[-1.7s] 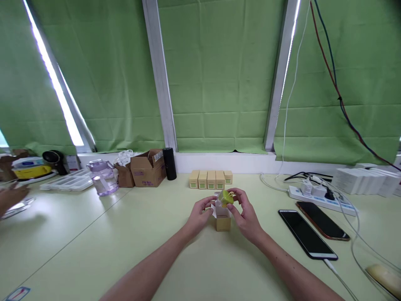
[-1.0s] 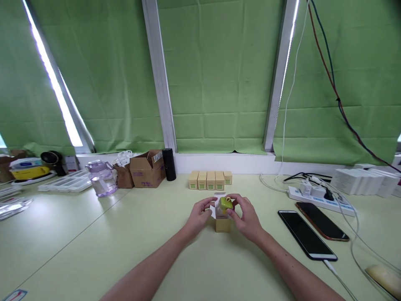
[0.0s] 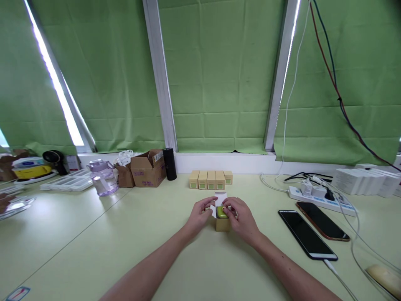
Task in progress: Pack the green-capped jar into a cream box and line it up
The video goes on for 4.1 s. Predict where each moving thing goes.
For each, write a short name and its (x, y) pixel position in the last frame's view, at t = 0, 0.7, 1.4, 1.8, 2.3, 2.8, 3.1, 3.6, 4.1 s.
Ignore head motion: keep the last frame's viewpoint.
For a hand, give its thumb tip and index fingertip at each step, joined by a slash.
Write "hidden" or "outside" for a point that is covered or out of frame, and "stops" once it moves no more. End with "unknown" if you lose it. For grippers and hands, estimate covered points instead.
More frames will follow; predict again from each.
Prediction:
left hand: (213, 212)/(218, 200) (214, 212)/(218, 200) (215, 212)/(219, 199) (214, 209)/(218, 199) (217, 208)/(218, 200) (222, 209)/(217, 201) stops
right hand: (226, 208)/(224, 211) (223, 209)/(223, 212) (233, 201)/(230, 202) (235, 201)/(232, 200) (233, 205)/(231, 199) (233, 208)/(231, 198) (233, 208)/(231, 198) (230, 207)/(229, 199) (226, 208)/(228, 199)

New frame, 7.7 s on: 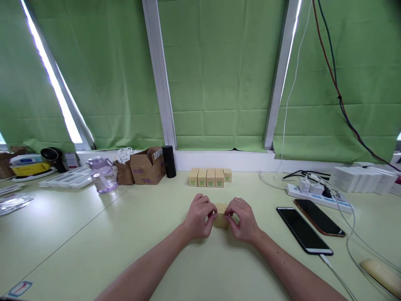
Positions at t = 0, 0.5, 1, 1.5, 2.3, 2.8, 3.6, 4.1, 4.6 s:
small cream box: (221, 217) (221, 216) (222, 212) (224, 210) (234, 184) (229, 180) stops
left hand: (214, 216)/(215, 217) (213, 212)/(217, 210) (206, 208)/(213, 205) stops
right hand: (228, 216)/(230, 219) (229, 217)/(227, 215) (233, 208)/(230, 199) (236, 209)/(231, 196) (236, 187)/(237, 179) (232, 181)/(234, 175) (274, 212)/(276, 201) (289, 224)/(299, 211) (290, 221)/(298, 208)

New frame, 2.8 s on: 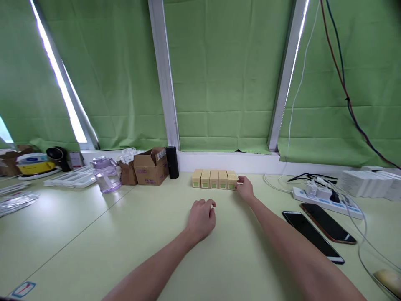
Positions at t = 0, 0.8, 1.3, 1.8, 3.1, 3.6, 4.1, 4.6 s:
right hand: (236, 183)/(238, 177) (280, 215)/(282, 204) (296, 228)/(306, 215) (297, 226)/(305, 212) (296, 225)/(305, 209) (296, 224)/(307, 212) (318, 229)/(315, 217) (319, 224)/(309, 221)

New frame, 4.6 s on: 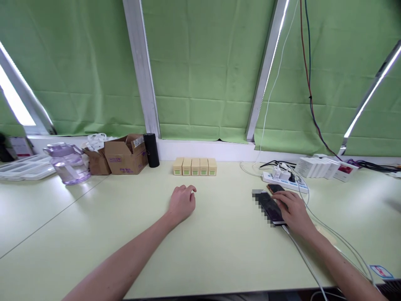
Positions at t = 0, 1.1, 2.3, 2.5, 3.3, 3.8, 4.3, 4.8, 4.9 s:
right hand: (277, 200)/(271, 198) (282, 207)/(275, 214) (286, 198)/(279, 196) (287, 197)/(279, 196) (287, 197)/(280, 198) stops

